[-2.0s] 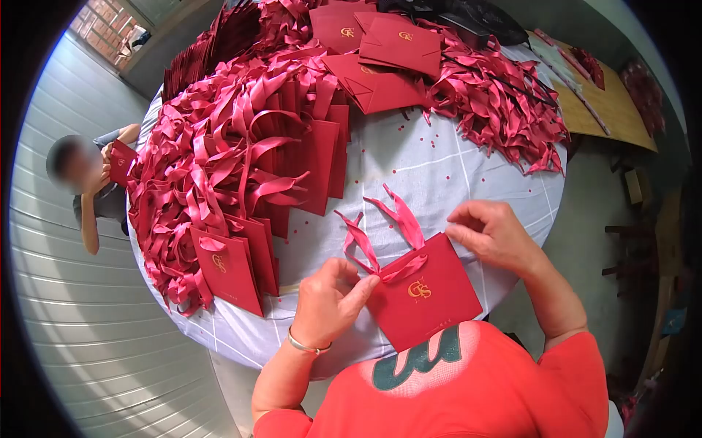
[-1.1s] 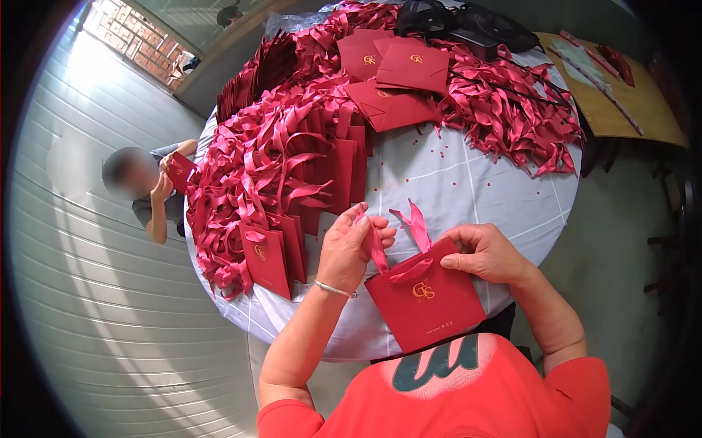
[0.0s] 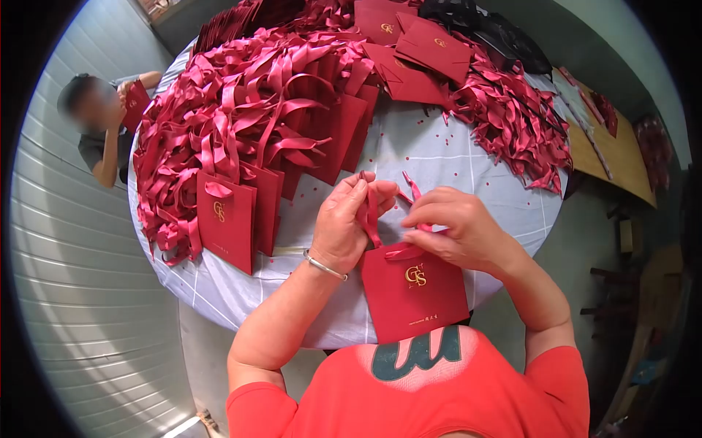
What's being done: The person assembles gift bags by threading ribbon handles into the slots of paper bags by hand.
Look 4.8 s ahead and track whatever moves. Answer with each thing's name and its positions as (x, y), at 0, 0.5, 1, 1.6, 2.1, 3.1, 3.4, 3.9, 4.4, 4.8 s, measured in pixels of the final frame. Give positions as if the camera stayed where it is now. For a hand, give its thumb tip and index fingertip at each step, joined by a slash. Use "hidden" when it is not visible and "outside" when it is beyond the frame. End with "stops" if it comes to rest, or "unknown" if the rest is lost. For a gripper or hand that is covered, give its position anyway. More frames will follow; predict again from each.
red paper gift bag with gold logo: (415, 289) (405, 286) (411, 280) (414, 279) (416, 276) (380, 265) (287, 250) (225, 241) (216, 223) (218, 241)
left hand: (359, 181)/(370, 175) (352, 181)/(368, 174) (371, 206)/(386, 222) (389, 255)/(395, 219) (398, 251)/(403, 224) (351, 221)/(347, 163) (148, 195)/(144, 173) (258, 283)/(200, 258) (262, 255)/(211, 228) (338, 207)/(313, 175)
right hand: (411, 232)/(412, 217) (368, 246)/(379, 246) (385, 222)/(390, 229) (389, 219)/(394, 220) (447, 204)/(453, 215) (411, 231)/(405, 218) (308, 227)/(304, 205) (287, 245)/(285, 206) (451, 168)/(451, 159) (421, 100)/(413, 61)

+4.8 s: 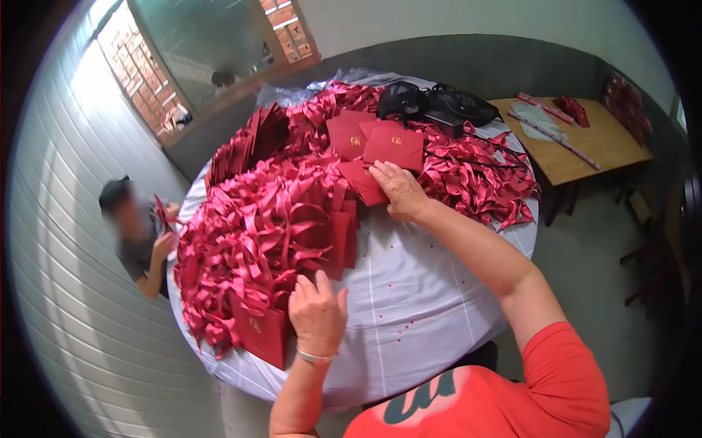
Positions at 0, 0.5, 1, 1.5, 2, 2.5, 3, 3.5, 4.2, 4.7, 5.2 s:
red paper gift bag with gold logo: (369, 181) (383, 250) (388, 319) (388, 337) (392, 332) (391, 332) (392, 332) (398, 340) (394, 338) stops
pink satin ribbon handle: hidden hidden hidden hidden hidden (435, 243) (421, 240) (427, 251) (432, 262) (425, 260) (423, 271)
left hand: (343, 293)/(319, 273) (350, 292)/(366, 283) (363, 297)/(363, 291) (384, 310)/(372, 311) (380, 309)/(367, 307) (377, 306)/(370, 304) (374, 304)/(370, 301) (383, 313)/(388, 310) (381, 309)/(387, 296) (382, 312)/(385, 311) (381, 313)/(386, 311)
right hand: (389, 197)/(374, 170) (396, 288)/(382, 243) (396, 362)/(372, 331) (393, 378)/(373, 347) (412, 208)/(405, 201) (439, 274)/(440, 269) (407, 279)/(407, 272) (407, 289)/(403, 288) (399, 298)/(397, 294) (401, 301)/(396, 294) (397, 312)/(394, 307)

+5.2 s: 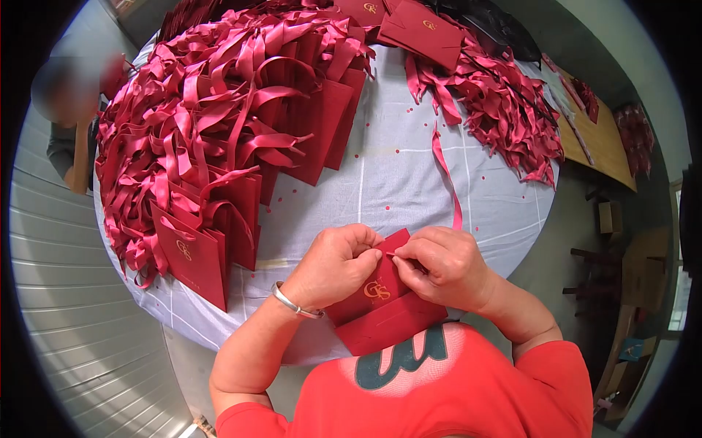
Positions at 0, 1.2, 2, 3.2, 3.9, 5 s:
red paper gift bag with gold logo: (386, 296) (387, 307) (400, 303) (394, 304) (391, 303) (389, 303)
pink satin ribbon handle: (457, 212) (436, 259) (443, 258) (414, 222) (424, 292) (401, 249)
left hand: (376, 254)/(381, 250) (386, 266)/(385, 251) (397, 270)/(384, 256) (391, 261)/(388, 241) (384, 253)/(397, 237) (384, 261)/(388, 252)
right hand: (403, 260)/(406, 255) (396, 231)/(393, 225) (386, 253)/(377, 236) (433, 127)/(437, 134) (501, 390)/(489, 381) (406, 203)/(411, 196)

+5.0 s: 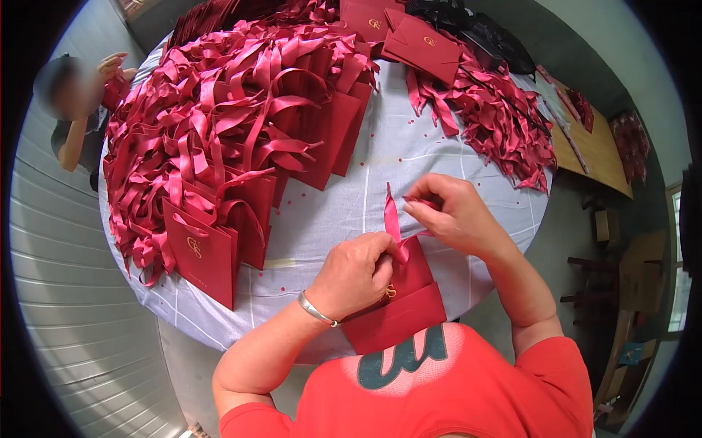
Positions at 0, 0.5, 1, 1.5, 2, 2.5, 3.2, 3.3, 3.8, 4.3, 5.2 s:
red paper gift bag with gold logo: (393, 298) (390, 299) (392, 299) (393, 297) (388, 298) (397, 293) (392, 291) (392, 292) (392, 293) (394, 297) (407, 296)
pink satin ribbon handle: (404, 247) (398, 247) (403, 249) (403, 248) (408, 260) (419, 255) (401, 230) (401, 230) (399, 230) (397, 224) (411, 266)
left hand: (389, 258)/(392, 250) (385, 256)/(388, 253) (384, 255)/(389, 251) (373, 252)/(375, 235) (364, 258)/(362, 248) (353, 264)/(362, 264) (362, 260)/(367, 269) (361, 260)/(368, 269) (359, 261)/(373, 265) (359, 261)/(368, 270) (364, 267)/(368, 259)
right hand: (408, 205)/(413, 200) (371, 190)/(384, 185) (376, 191)/(386, 184) (380, 192)/(385, 183) (396, 248)/(397, 241) (405, 238)/(407, 234) (388, 279)/(391, 273) (391, 277)/(389, 273) (384, 272)/(384, 265) (379, 272)/(378, 265) (383, 238)/(377, 231)

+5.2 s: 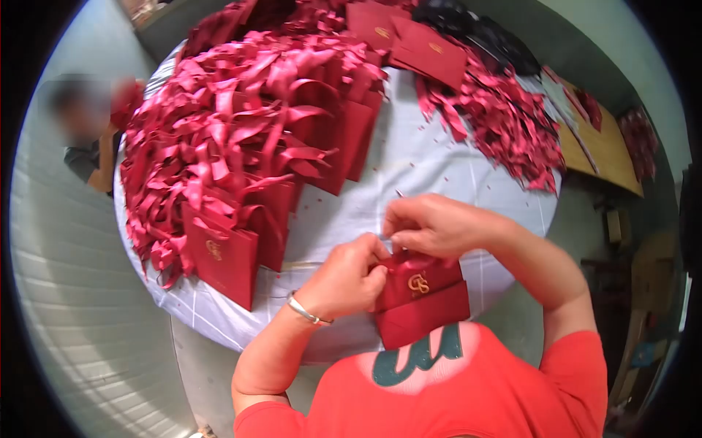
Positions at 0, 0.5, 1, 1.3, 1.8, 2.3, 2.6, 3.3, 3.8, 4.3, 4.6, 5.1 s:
pink satin ribbon handle: (422, 266) (442, 264) (438, 256) (437, 254) (435, 236) (428, 255) (430, 251) (421, 273) (413, 261) (417, 258) (426, 252) (426, 263)
left hand: (378, 268)/(381, 261) (387, 275)/(381, 266) (390, 282)/(396, 256) (401, 272)/(402, 257) (401, 273)/(395, 263) (397, 269)/(392, 264) (394, 270)/(390, 265) (395, 267)/(391, 263) (393, 263)/(388, 257) (396, 268)/(407, 254) (400, 270)/(405, 266) (398, 269)/(399, 271)
right hand: (396, 240)/(390, 233) (399, 270)/(379, 262) (397, 213)/(392, 200) (461, 253)/(461, 248) (447, 261)/(450, 249) (447, 271)/(448, 241) (456, 245)/(456, 227) (431, 272)/(422, 253) (437, 265)/(444, 263) (428, 253)/(441, 249) (434, 256)/(444, 245) (460, 231)/(459, 225)

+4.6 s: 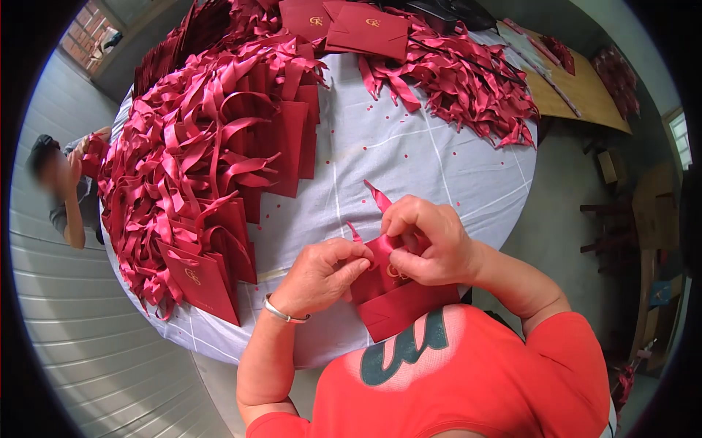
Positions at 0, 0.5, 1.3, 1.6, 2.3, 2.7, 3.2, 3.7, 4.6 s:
red paper gift bag with gold logo: (403, 284) (403, 278) (402, 281) (404, 281) (405, 276) (405, 278) (401, 282) (392, 262) (362, 255)
pink satin ribbon handle: (387, 239) (394, 249) (397, 263) (399, 264) (390, 250) (390, 244) (400, 247) (411, 244) (392, 239)
left hand: (366, 262)/(372, 256) (365, 261)/(367, 262) (365, 265)/(375, 254) (365, 270)/(376, 255) (362, 266)/(363, 259) (360, 262)/(357, 253) (369, 250)/(365, 237) (383, 217)/(393, 183) (397, 286)/(380, 244)
right hand: (394, 243)/(399, 231) (424, 209)/(422, 202) (366, 230)/(359, 232) (363, 230)/(357, 230) (360, 180)/(359, 178) (378, 158)/(373, 140) (436, 237)/(439, 226) (451, 259)/(450, 247) (433, 262)/(428, 253)

